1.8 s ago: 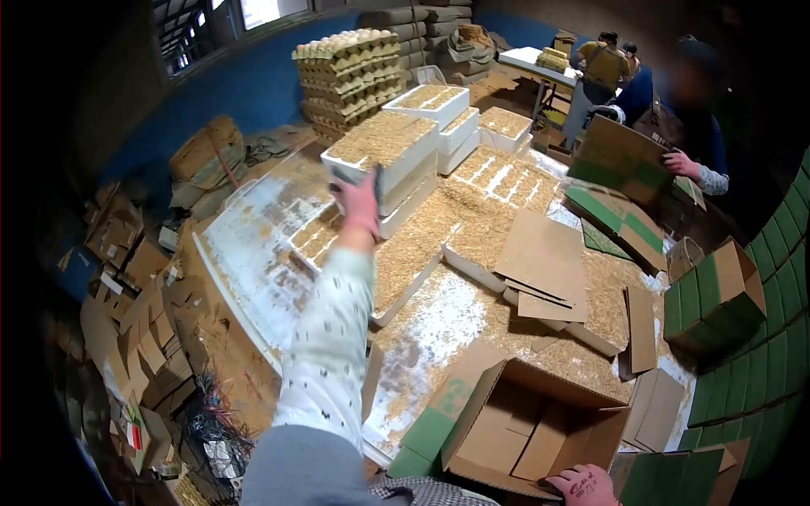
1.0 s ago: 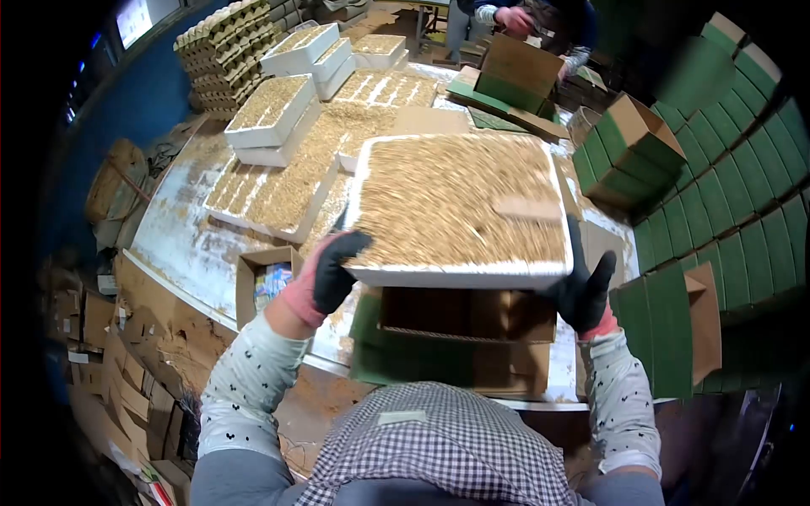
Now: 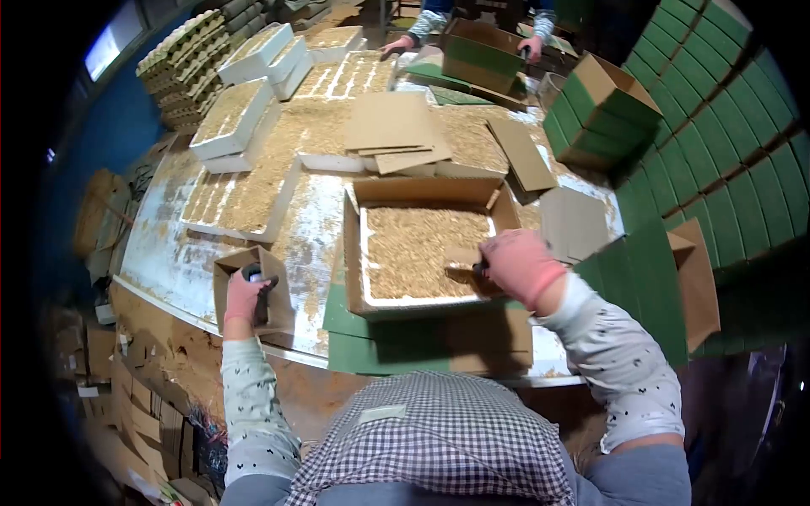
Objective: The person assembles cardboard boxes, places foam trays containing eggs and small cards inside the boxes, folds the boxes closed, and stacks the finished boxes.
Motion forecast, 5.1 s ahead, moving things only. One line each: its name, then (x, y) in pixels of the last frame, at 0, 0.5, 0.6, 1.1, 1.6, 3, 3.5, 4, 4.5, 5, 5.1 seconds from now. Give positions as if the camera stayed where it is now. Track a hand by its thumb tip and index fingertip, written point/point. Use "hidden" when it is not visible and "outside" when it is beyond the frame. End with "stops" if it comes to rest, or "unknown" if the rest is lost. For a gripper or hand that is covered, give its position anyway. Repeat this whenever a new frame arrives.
green and brown cardboard box: (428, 247) (428, 247) (428, 247) (428, 247) (428, 247) (613, 328) (696, 278) (707, 269) stops
gray-brown cardboard sheet: (521, 154) (521, 154) (517, 146) (515, 139) (522, 125) (591, 298) (683, 255) hidden hidden hidden hidden
brown cardboard sheet: hidden hidden hidden hidden (402, 97) (344, 147) stops
green and brown cardboard box: (424, 339) (424, 339) (424, 339) (424, 339) (424, 339) (424, 339) (424, 339) (504, 269) (439, 285) (453, 285) (451, 283)
left hand: (269, 282)/(259, 268) (400, 296)/(401, 238) (372, 256)/(352, 201) (348, 264)/(327, 206) (395, 171)/(390, 149) (538, 284)/(542, 254) (637, 250)/(641, 230) (467, 231)/(472, 183) (431, 424)/(466, 383) (443, 234)/(423, 216) (426, 221)/(409, 189)
right hand: (490, 266)/(489, 257) (491, 132)/(510, 120) (509, 176)/(533, 151) (527, 155)/(534, 149) (604, 160)/(594, 141) (654, 382)/(679, 348) (707, 359)/(717, 357) (733, 370)/(752, 340) (462, 208)/(480, 157) (523, 268)/(510, 230) (526, 248)/(530, 208)

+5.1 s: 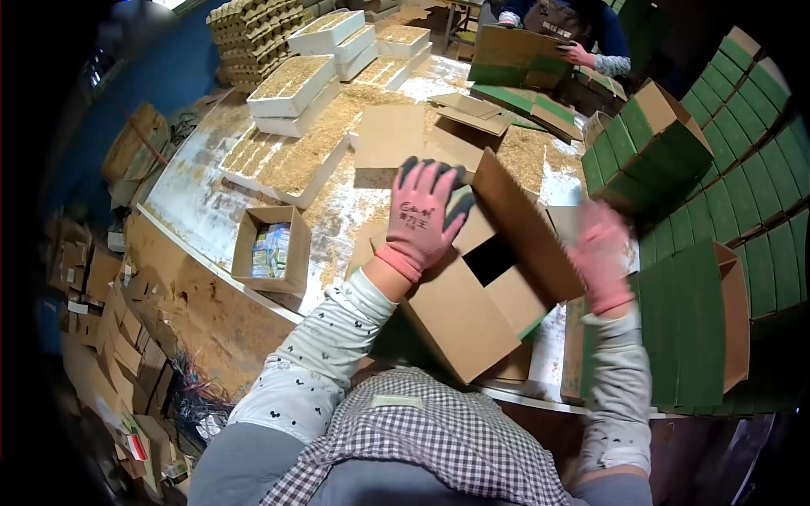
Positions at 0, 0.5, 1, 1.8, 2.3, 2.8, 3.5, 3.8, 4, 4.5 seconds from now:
green and brown cardboard box: (471, 272) (433, 256) (439, 254) (452, 263) (452, 263) (452, 263) (452, 263) (452, 263) (444, 262) (515, 297)
white foam tray with husks: (304, 167) (304, 167) (302, 160) (512, 262) (456, 271) (439, 295) hidden hidden hidden hidden
gray-brown cardboard sheet: (569, 243) (569, 243) (569, 243) (569, 243) (569, 243) (570, 231) (481, 235) (455, 274) (443, 273) (523, 310)
green and brown cardboard box: (376, 298) (376, 298) (376, 298) (376, 298) (376, 298) (376, 298) (376, 298) (376, 298) (376, 298) (406, 299)
left hand: (461, 209)/(452, 178) (334, 220)/(338, 211) (290, 169)/(272, 188) (387, 265)/(378, 218) (253, 225)/(247, 214) (232, 237)/(228, 228) (425, 290)/(448, 251) (408, 284)/(429, 257) (365, 254)/(373, 195) (482, 275)/(485, 254)
right hand: (546, 258)/(557, 222) (498, 336)/(504, 311) (482, 332)/(480, 303) (576, 328)/(583, 310) (498, 307)/(503, 302) (558, 245)/(587, 238) (498, 292)/(479, 278) (499, 295)/(500, 272) (519, 293)/(522, 282) (564, 366)/(621, 331)

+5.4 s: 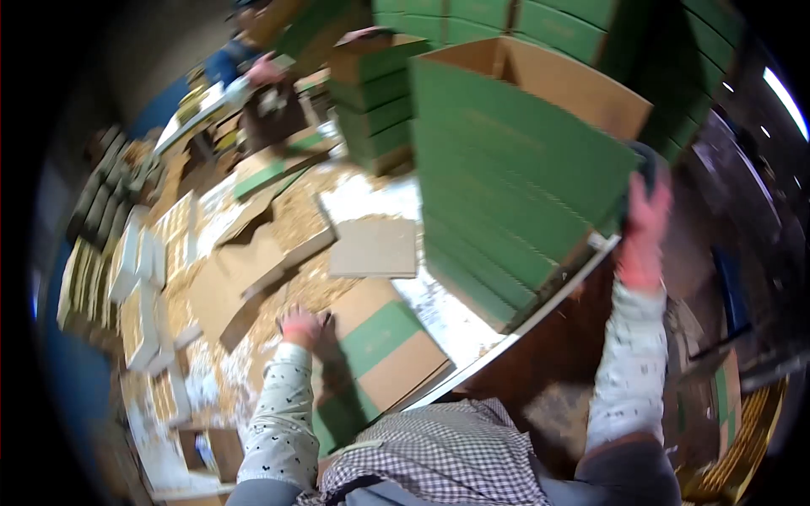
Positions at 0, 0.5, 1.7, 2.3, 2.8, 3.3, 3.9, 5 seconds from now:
green and brown cardboard box: (525, 114) (503, 124) stops
green and brown cardboard box: (361, 354) (237, 390) (218, 390) (242, 355) (231, 343) (185, 400) stops
white foam tray with husks: (139, 325) (139, 325) (139, 325) (139, 325) (135, 327) (205, 328) (255, 363) (218, 330)
gray-brown cardboard sheet: (373, 248) (373, 248) (373, 248) (373, 248) (373, 248) hidden hidden (214, 190)
left hand: (336, 309)/(314, 296) (287, 387)/(267, 372) (224, 355)/(220, 354) (195, 364)/(191, 360) (146, 348)/(151, 355) (210, 390)/(198, 370) (200, 438)/(181, 430) (205, 348)/(177, 326)
right hand: (628, 166)/(630, 149) (305, 330)/(290, 290) (271, 295)/(266, 273) (336, 375)/(319, 358) (309, 373)/(290, 352) (301, 286)/(294, 280) (306, 336)/(301, 311) (265, 211)/(248, 203)

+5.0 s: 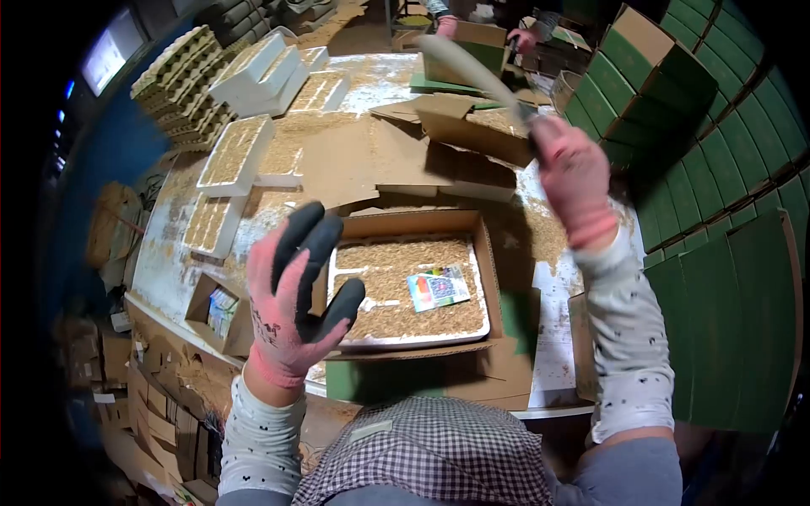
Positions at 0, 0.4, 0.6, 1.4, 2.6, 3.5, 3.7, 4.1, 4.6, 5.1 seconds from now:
gray-brown cardboard sheet: (475, 73) (402, 299) (400, 301) hidden hidden hidden hidden hidden hidden hidden
gray cardboard sheet: (478, 135) (456, 147) stops
green and brown cardboard box: (430, 376) (430, 376) (430, 376) (430, 376) (437, 281) (420, 326) (403, 343) (382, 304) (385, 302) (366, 356)
white foam tray with husks: (235, 154) (235, 154) (235, 154) (235, 154) (235, 154) (235, 154) (235, 154) (235, 154) (225, 159) (340, 261)
left hand: (354, 292)/(330, 240) (364, 331)/(369, 298) (324, 329)/(297, 265) (714, 223)/(711, 202) (413, 299)/(417, 248) (399, 284)/(391, 264) (364, 266)/(342, 238) (285, 265)/(289, 248) (228, 175)/(232, 180) (278, 297)/(290, 270)
right hand: (533, 159)/(522, 133) (442, 338)/(431, 307) (474, 297)/(478, 283) unknown

